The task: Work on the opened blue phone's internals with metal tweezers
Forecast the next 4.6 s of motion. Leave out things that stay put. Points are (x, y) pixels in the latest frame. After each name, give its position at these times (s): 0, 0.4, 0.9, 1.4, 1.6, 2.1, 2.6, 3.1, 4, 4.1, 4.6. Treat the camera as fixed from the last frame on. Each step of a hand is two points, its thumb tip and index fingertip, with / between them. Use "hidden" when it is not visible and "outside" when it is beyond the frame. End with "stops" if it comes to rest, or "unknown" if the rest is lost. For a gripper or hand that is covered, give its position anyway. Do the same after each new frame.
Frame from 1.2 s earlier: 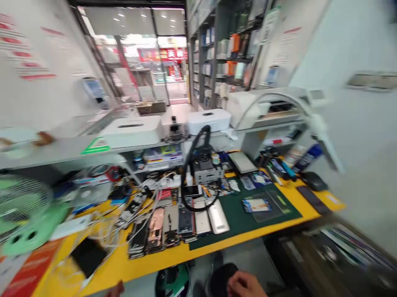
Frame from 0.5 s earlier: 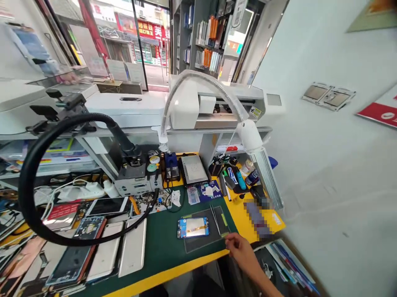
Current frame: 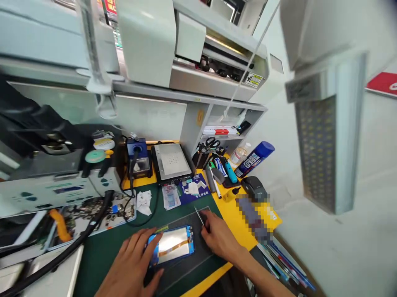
opened blue phone: (170, 246) (172, 246) (174, 247) (172, 241) stops
metal tweezers: (201, 219) (210, 234) (199, 231) (191, 229) (192, 229) (200, 239) (202, 243) (202, 246) (202, 245) (202, 245) (199, 240)
right hand: (204, 229)/(199, 212) (204, 221)/(198, 218) (194, 238)/(190, 240) (179, 239)/(184, 236) (180, 240)/(185, 242) (183, 248)/(185, 253) (183, 252)/(184, 255) (183, 253)/(182, 258) (181, 254)/(183, 258) (181, 253)/(182, 257) (179, 253)/(179, 255)

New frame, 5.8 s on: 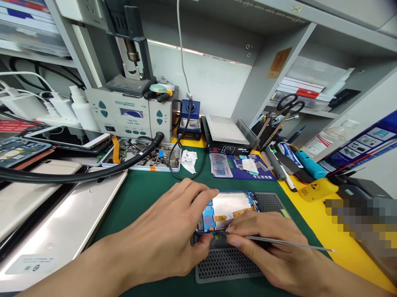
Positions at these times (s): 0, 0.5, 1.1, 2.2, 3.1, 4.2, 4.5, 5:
metal tweezers: (277, 242) (281, 233) (277, 233) (273, 228) (272, 228) (272, 225) (276, 227) (279, 227)
left hand: (203, 232)/(219, 197) (204, 231)/(217, 198) (204, 231)/(215, 201) (204, 231)/(216, 200) (205, 231)/(217, 198) (210, 232)/(215, 197) (211, 235)/(215, 196) (213, 233)/(215, 197)
right hand: (234, 241)/(232, 242) (237, 234)/(235, 236) (237, 238)/(234, 239) (234, 234)/(232, 238) (235, 233)/(231, 237) (237, 230)/(234, 234) (237, 227)/(236, 234) (240, 229)/(238, 235)

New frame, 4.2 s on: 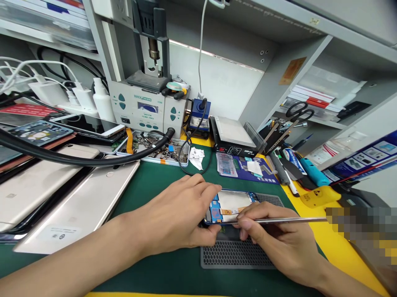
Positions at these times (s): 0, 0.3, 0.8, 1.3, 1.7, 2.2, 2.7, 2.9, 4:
opened blue phone: (231, 208) (232, 208) (232, 208) (232, 208) (233, 210) (242, 212) (242, 212) (242, 212) (248, 216)
metal tweezers: (276, 220) (280, 222) (284, 222) (284, 220) (277, 201) (288, 205) (294, 199) (292, 199) (335, 176)
left hand: (215, 224)/(221, 193) (216, 227)/(221, 192) (219, 225)/(222, 192) (217, 226)/(221, 191) (217, 229)/(225, 194) (252, 224)/(243, 236) (246, 208)/(239, 233) (247, 213)/(238, 226) (247, 237)/(241, 208)
right hand: (242, 223)/(240, 227) (243, 221)/(241, 226) (245, 222)/(244, 227) (245, 221)/(243, 227) (260, 200)/(254, 211) (268, 207)/(257, 211) (277, 197)/(269, 205) (274, 194)/(268, 206) (306, 173)/(293, 184)

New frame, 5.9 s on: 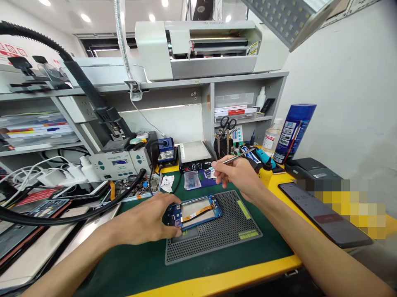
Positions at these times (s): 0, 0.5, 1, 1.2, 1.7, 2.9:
metal tweezers: (230, 161) (229, 162) (221, 175) (221, 183) (222, 178) (197, 215)
left hand: (181, 229)/(182, 203) (177, 228)/(183, 201) (176, 228)/(182, 199) (176, 226)/(181, 199) (174, 229)/(177, 199) (166, 231)/(176, 202)
right hand: (212, 163)/(217, 173) (211, 166)/(212, 172) (208, 183)/(206, 187) (213, 193)/(205, 189) (208, 182)/(203, 178) (180, 218)/(173, 220)

